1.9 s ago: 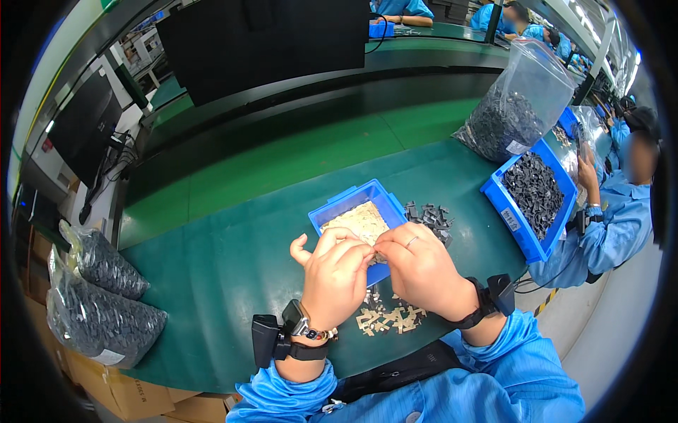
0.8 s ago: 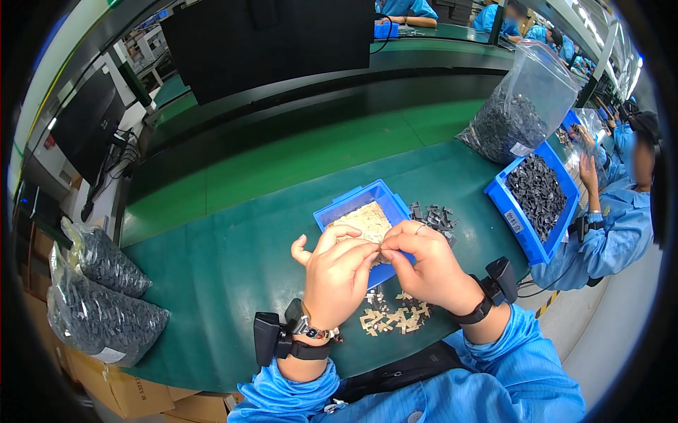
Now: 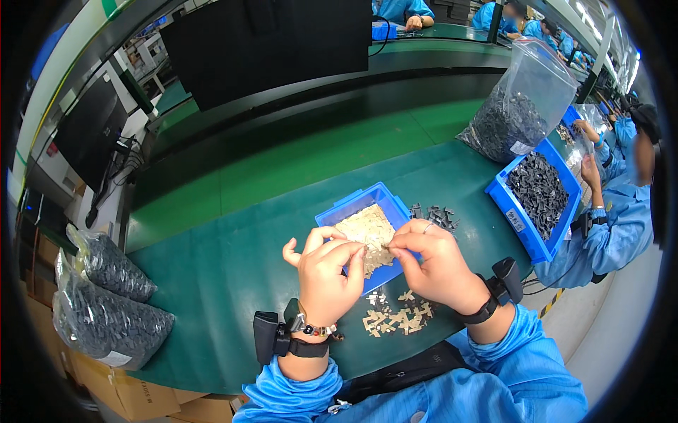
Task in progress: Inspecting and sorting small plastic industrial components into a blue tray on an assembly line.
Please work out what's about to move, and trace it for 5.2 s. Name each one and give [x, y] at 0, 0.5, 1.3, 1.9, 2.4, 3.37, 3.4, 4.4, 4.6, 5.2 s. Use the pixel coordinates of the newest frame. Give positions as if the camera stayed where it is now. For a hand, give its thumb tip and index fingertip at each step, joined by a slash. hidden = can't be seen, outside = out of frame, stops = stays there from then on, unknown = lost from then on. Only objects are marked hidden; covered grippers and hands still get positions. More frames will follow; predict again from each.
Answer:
small black adhesive flex strip: [386, 246] [382, 248] [375, 261] [382, 253] [452, 189] [390, 240] [397, 234] [391, 243] stops
left hand: [360, 255]/[364, 253] [361, 251]/[365, 251] [369, 257]/[369, 260] [371, 256]/[373, 255] [338, 253]/[334, 214] [373, 255]/[372, 250] [370, 254]/[370, 250] unknown
right hand: [396, 252]/[392, 251] [403, 257]/[393, 250] [394, 273]/[386, 265] [389, 261]/[388, 258] [459, 215]/[456, 195] [391, 257]/[393, 232] [391, 257]/[393, 235] [392, 252]/[391, 250] stops

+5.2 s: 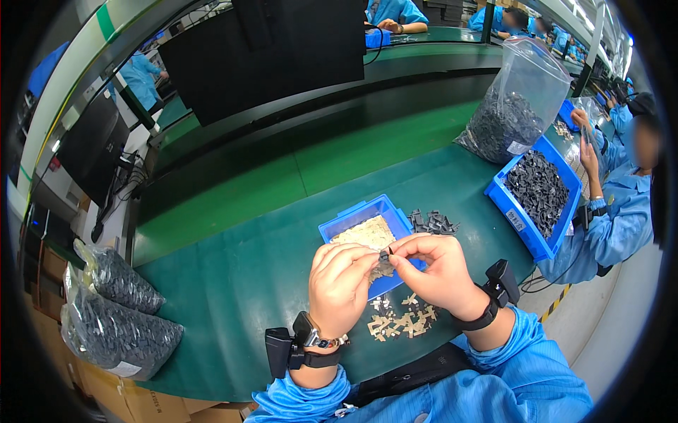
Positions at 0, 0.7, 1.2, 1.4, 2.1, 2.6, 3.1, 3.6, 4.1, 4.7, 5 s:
small black adhesive flex strip: [390, 251] [390, 253] [394, 257] [396, 266] hidden hidden hidden hidden hidden hidden hidden
small dark gray plastic housing: [383, 256] [384, 258] [387, 269] [393, 275] [395, 279] hidden hidden hidden hidden hidden hidden
left hand: [371, 263]/[373, 258] [371, 264]/[374, 261] [376, 269]/[377, 265] [384, 276]/[383, 274] [382, 278]/[382, 284] [351, 258]/[353, 250] [345, 251]/[350, 243] [349, 255]/[358, 249] [358, 260]/[368, 253] [372, 262]/[373, 257] [374, 265]/[375, 259]
right hand: [392, 261]/[392, 258] [390, 263]/[392, 260] [392, 267]/[395, 267] [402, 269]/[410, 267] [391, 288]/[387, 275] [539, 195]/[548, 174] [422, 303]/[416, 293] [421, 303]/[417, 298] [422, 294]/[418, 291] [384, 261]/[380, 255] [385, 259]/[378, 251]

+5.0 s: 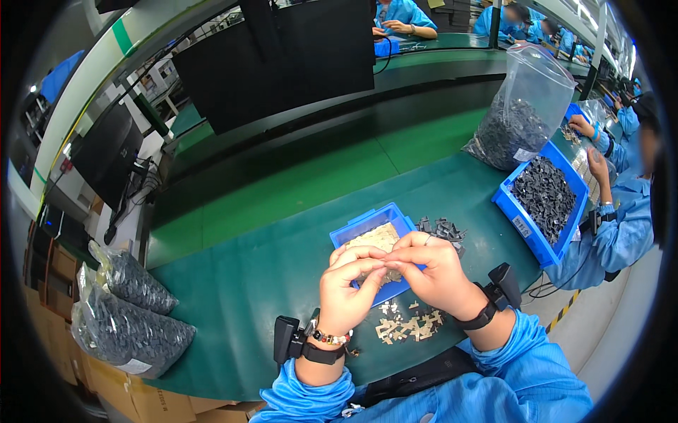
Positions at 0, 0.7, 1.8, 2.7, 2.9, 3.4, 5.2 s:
small black adhesive flex strip: [383, 262] [379, 257] [383, 263] [383, 266] [382, 275] [388, 268] [408, 265]
left hand: [383, 271]/[383, 265] [371, 263]/[369, 260] [378, 267]/[378, 266] [373, 273]/[375, 271] [374, 274]/[376, 274] [381, 277]/[384, 271] unknown
right hand: [393, 265]/[386, 257] [406, 253]/[400, 250] [393, 266]/[388, 263] [400, 275]/[394, 269] [395, 282]/[391, 276] [392, 276]/[394, 273] [408, 274]/[407, 272]

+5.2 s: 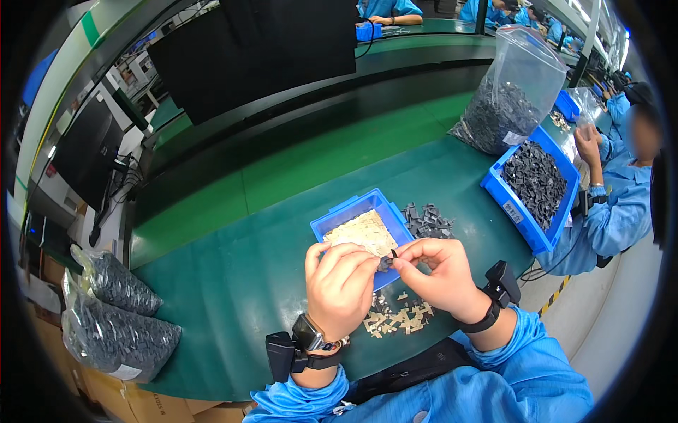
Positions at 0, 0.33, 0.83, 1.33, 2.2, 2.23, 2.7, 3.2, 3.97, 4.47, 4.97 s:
small black adhesive flex strip: [394, 254] [392, 255] [394, 257] [394, 267] hidden hidden hidden hidden hidden hidden hidden
small dark gray plastic housing: hidden [384, 263] [385, 266] [388, 273] [389, 281] [391, 279] hidden hidden hidden hidden hidden
right hand: [395, 264]/[394, 262] [393, 267]/[392, 263] [392, 267]/[394, 266] [393, 280]/[397, 281] [385, 290]/[389, 275] [388, 288]/[391, 273] [535, 200]/[543, 176] [410, 304]/[407, 298] [414, 302]/[409, 300] [404, 324]/[407, 314] [407, 318]/[408, 315]

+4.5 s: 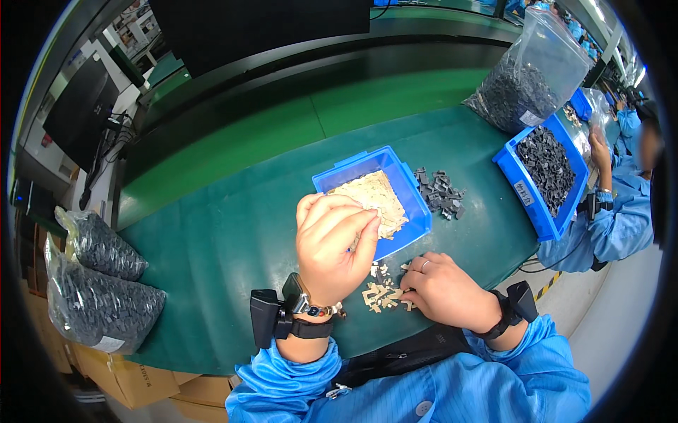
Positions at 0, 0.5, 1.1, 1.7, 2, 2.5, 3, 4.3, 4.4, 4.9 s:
small black adhesive flex strip: hidden hidden [387, 226] [379, 217] [377, 213] [375, 213] [379, 213] [384, 210] [377, 206] [429, 198]
left hand: [372, 219]/[372, 217] [373, 220]/[373, 218] [384, 237]/[386, 237] [371, 225]/[373, 232] [367, 218]/[368, 225] [368, 217]/[369, 223] [370, 219]/[370, 219] [372, 230]/[379, 218] [368, 226]/[375, 214] [368, 226]/[376, 215]
right hand: [404, 299]/[408, 289] [409, 293]/[409, 290] [395, 231]/[394, 228] [398, 217]/[393, 214] [393, 220]/[391, 213] [397, 214]/[388, 204] [386, 221]/[385, 219] [399, 232]/[396, 225] [397, 232]/[395, 223] [431, 202]/[432, 202]

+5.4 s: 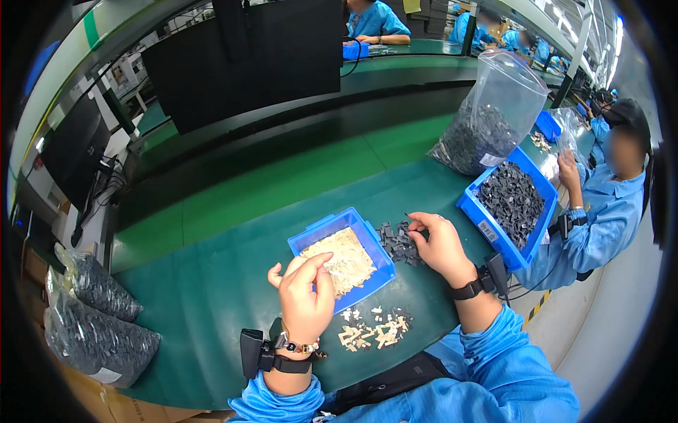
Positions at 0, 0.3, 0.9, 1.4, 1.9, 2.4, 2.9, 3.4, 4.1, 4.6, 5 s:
small black adhesive flex strip: [408, 216] [412, 208] [368, 268] [363, 274] [361, 277] [360, 277] [366, 285] [367, 283] [366, 283] hidden hidden
small dark gray plastic housing: hidden hidden [355, 279] [353, 281] [355, 282] [355, 281] [360, 291] [362, 292] [362, 286] [361, 296] [364, 297]
left hand: [322, 270]/[332, 259] [330, 272]/[339, 261] [337, 279]/[345, 278] [340, 281]/[346, 280] [340, 284]/[348, 281] [344, 284]/[350, 284] [350, 287]/[354, 291] [355, 289]/[356, 294] [350, 290]/[353, 292] [355, 295]/[357, 300] [356, 297]/[359, 301]
right hand: [413, 234]/[410, 218] [414, 231]/[416, 212] [368, 275]/[364, 268] [361, 281]/[361, 278] [362, 283]/[363, 277] [358, 286]/[364, 281] [367, 289]/[371, 287] [374, 292]/[371, 282] [369, 289]/[367, 283] [383, 287]/[375, 278] [380, 299]/[372, 292]

